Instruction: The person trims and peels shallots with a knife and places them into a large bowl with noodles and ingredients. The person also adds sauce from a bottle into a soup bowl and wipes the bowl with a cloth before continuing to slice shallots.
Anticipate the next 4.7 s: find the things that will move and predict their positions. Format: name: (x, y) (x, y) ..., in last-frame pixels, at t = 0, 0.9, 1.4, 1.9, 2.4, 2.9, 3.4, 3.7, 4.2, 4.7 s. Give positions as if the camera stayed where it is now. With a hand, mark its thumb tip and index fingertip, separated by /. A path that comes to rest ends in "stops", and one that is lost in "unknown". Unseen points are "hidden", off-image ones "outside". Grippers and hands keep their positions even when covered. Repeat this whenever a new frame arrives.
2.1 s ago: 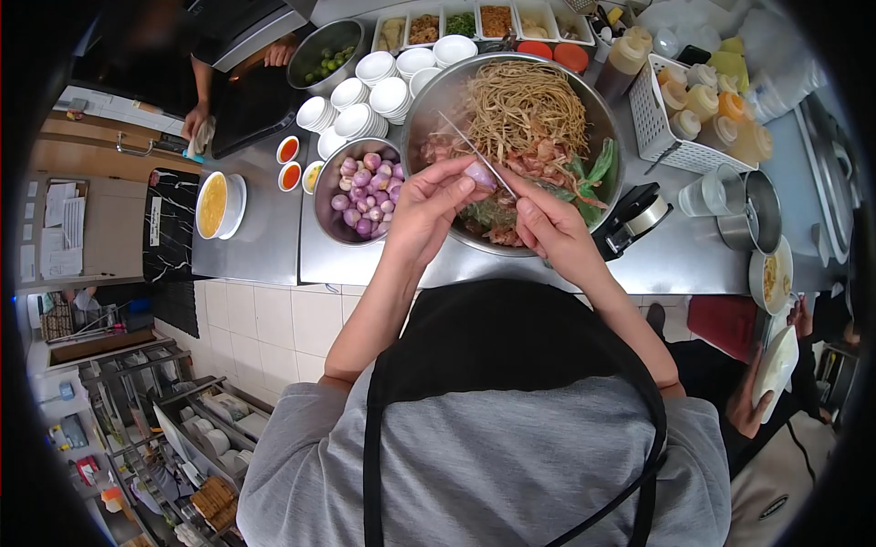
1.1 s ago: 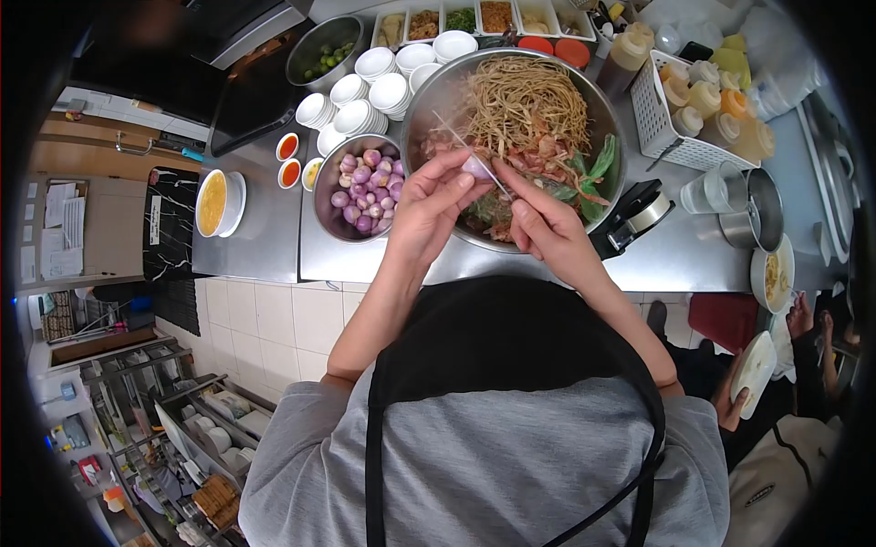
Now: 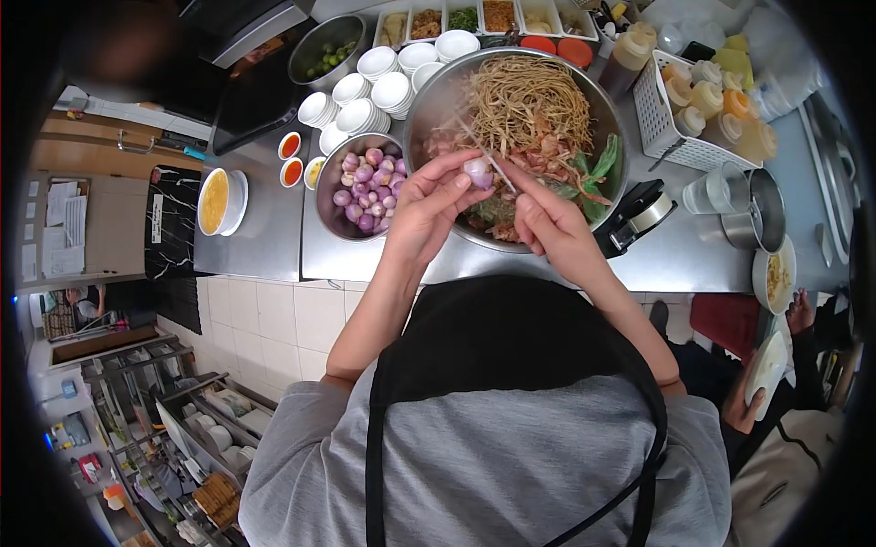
small kitchen knife: (494, 163) (502, 157) (485, 165) (510, 154) (500, 163) (487, 171) (493, 171) (500, 164) (506, 159) (508, 160)

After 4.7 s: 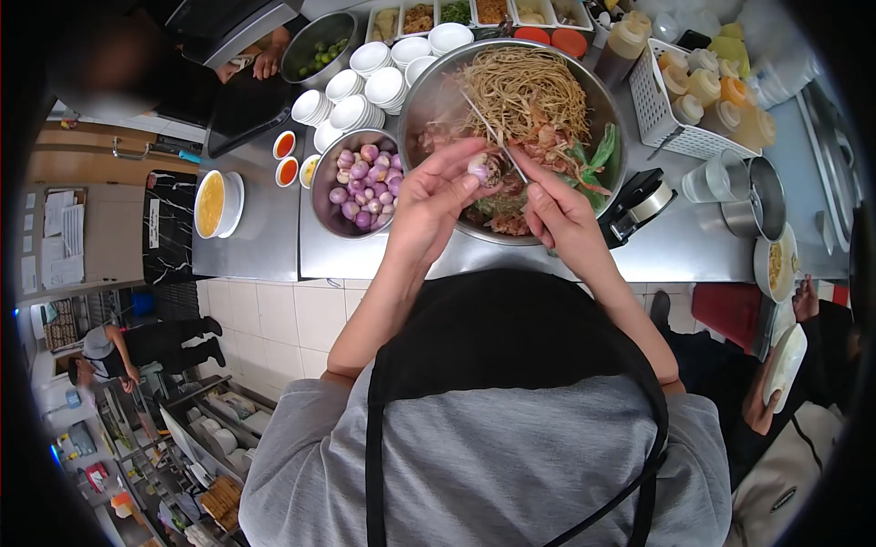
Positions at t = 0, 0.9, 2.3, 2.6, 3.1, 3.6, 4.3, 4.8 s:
small kitchen knife: (505, 150) (520, 165) (533, 150) (497, 186) (488, 183) (492, 176) (520, 169) (498, 176)
purple shallot: (482, 170) (481, 169) (486, 178) (489, 185) stops
left hand: (475, 174)/(480, 141) (462, 168)/(479, 145) (466, 171)/(487, 154) (470, 174)/(486, 160) (472, 179)/(485, 162) (472, 179)/(485, 160) (479, 188)/(488, 159) (479, 195)/(485, 164)
right hand: (529, 193)/(512, 160) (544, 210)/(531, 175) (556, 183)/(544, 151) (526, 221)/(516, 173) (523, 216)/(505, 176) (528, 212)/(509, 176) (547, 206)/(532, 170) (531, 222)/(511, 180)

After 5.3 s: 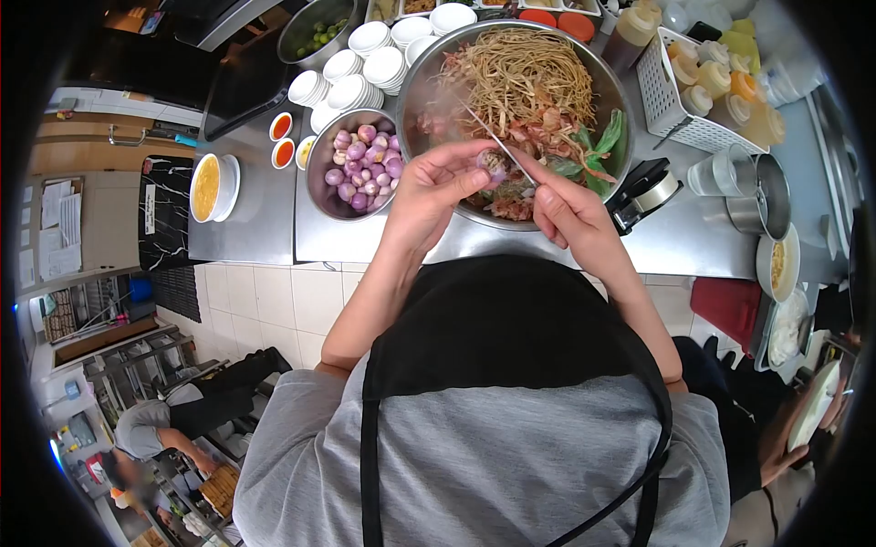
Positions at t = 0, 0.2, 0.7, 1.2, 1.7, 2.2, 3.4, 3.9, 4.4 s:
small kitchen knife: (508, 153) (493, 162) (537, 130) (602, 124) (606, 116) (596, 122) (562, 101) (542, 64) (575, 58)
purple shallot: (493, 167) (489, 171) (539, 187) (492, 165) (443, 145) (397, 128) hidden hidden hidden
bunch of shallots with dried stalks: (528, 83) (528, 83) (528, 83) (528, 83) (528, 83) (528, 83) (528, 83) (507, 73) (530, 83)
green plastic bag: (511, 191) (511, 191) (511, 191) (511, 191) (511, 191) (511, 191) (503, 145) (493, 178) (493, 178)
left hand: (482, 175)/(488, 143) (478, 169)/(486, 139) (479, 174)/(480, 151) (544, 198)/(552, 188) (555, 190)/(541, 173) (403, 137)/(391, 123) (466, 120)/(458, 115) (483, 92)/(462, 49) (516, 68)/(525, 47)
right hand: (536, 198)/(517, 160) (531, 199)/(515, 159) (556, 171)/(545, 137) (591, 170)/(591, 134) (601, 163)/(605, 127) (589, 159)/(598, 130) (570, 135)/(572, 115) (547, 97)/(564, 48) (576, 95)/(592, 54)

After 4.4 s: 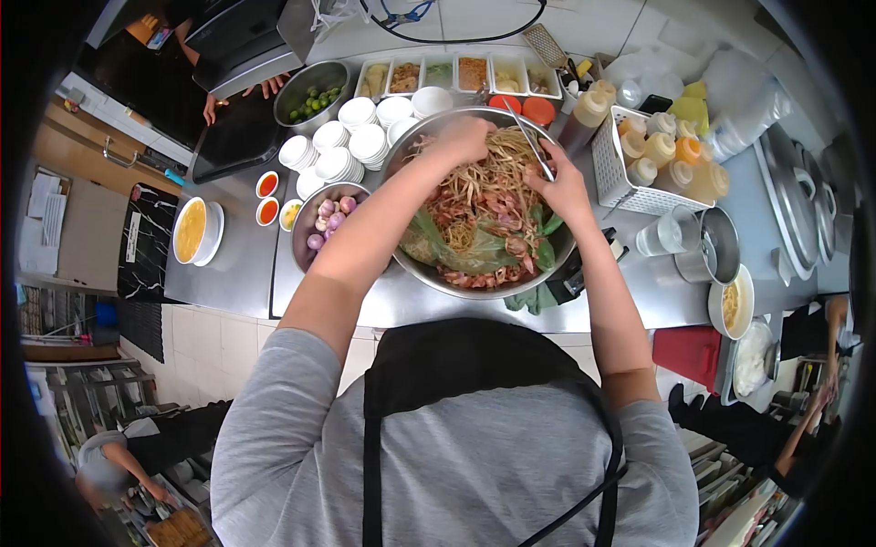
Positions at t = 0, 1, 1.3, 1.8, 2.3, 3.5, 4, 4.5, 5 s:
small kitchen knife: (532, 145) (535, 139) (531, 139) (509, 169) (467, 218) (483, 195) (447, 214) stops
purple shallot: hidden hidden hidden hidden (434, 196) (441, 207) (450, 213) (449, 215) (450, 220)
bunch of shallots with dried stalks: (493, 170) (474, 165) (484, 171) (477, 172) (486, 172) stops
left hand: (482, 153)/(491, 132) (477, 132)/(477, 122) (480, 146)/(478, 135) (462, 215)/(448, 201) (443, 205)/(435, 182) (434, 212)/(443, 185) (442, 222)/(453, 196) (447, 230)/(452, 201) (450, 240)/(448, 209)
right hand: (531, 179)/(547, 141) (526, 164)/(522, 155) (537, 173)/(549, 143) (515, 195)/(529, 162) (495, 250)/(484, 228) (503, 227)/(498, 199) (482, 251)/(470, 208) (481, 258)/(467, 214) (472, 258)/(464, 219)

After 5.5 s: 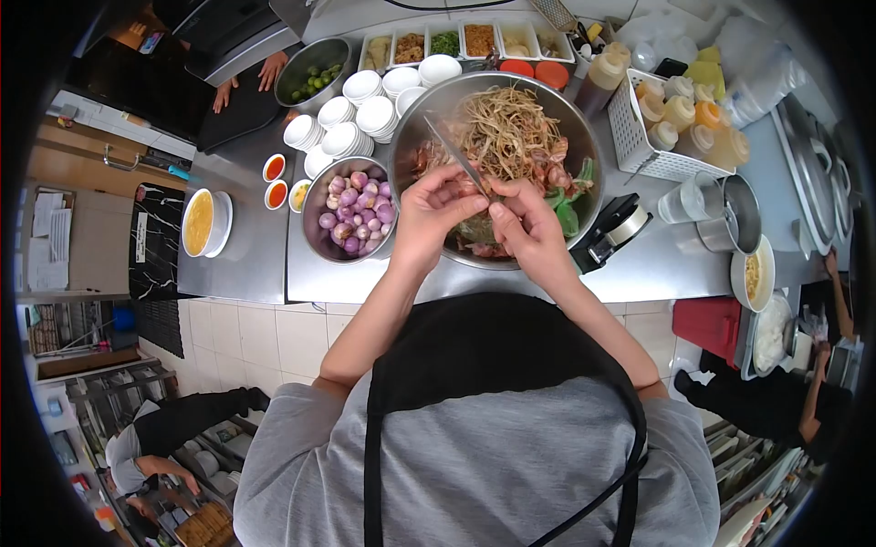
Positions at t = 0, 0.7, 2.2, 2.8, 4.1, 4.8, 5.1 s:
small kitchen knife: (468, 168) (493, 177) (496, 195) (511, 165) (491, 189) (496, 177) (498, 180)
right hand: (494, 211)/(489, 183) (518, 202)/(502, 186) (520, 219)/(504, 181) (535, 199)/(523, 166) (512, 223)/(502, 184) (520, 221)/(504, 189) (526, 217)/(512, 179)

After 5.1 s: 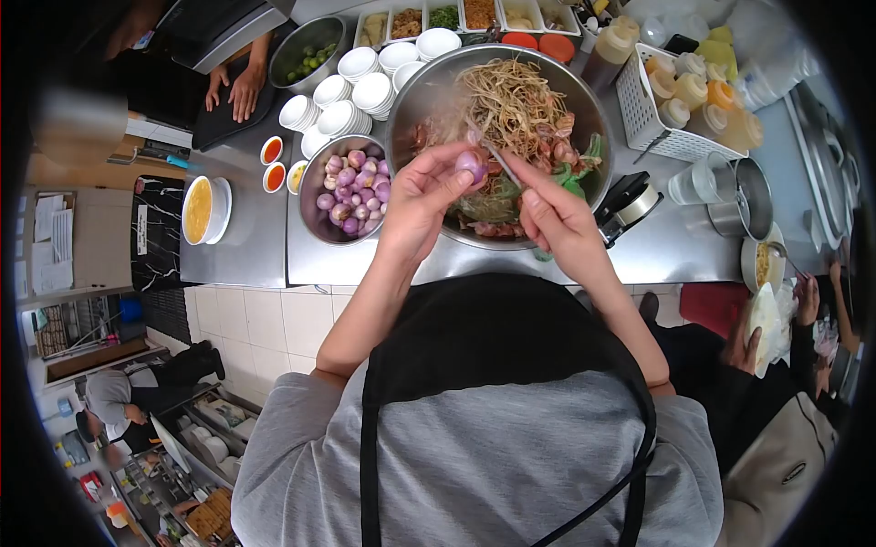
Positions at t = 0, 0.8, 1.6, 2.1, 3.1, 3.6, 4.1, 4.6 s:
small kitchen knife: (498, 156) (492, 157) (492, 162) (495, 178) (508, 163) (491, 159) (472, 169) (490, 167)
right hand: (529, 195)/(514, 155) (519, 199)/(502, 160) (518, 211)/(500, 175) (524, 209)/(504, 169) (538, 210)/(522, 175) (519, 206)/(499, 170) (512, 216)/(498, 170) (521, 209)/(504, 172)

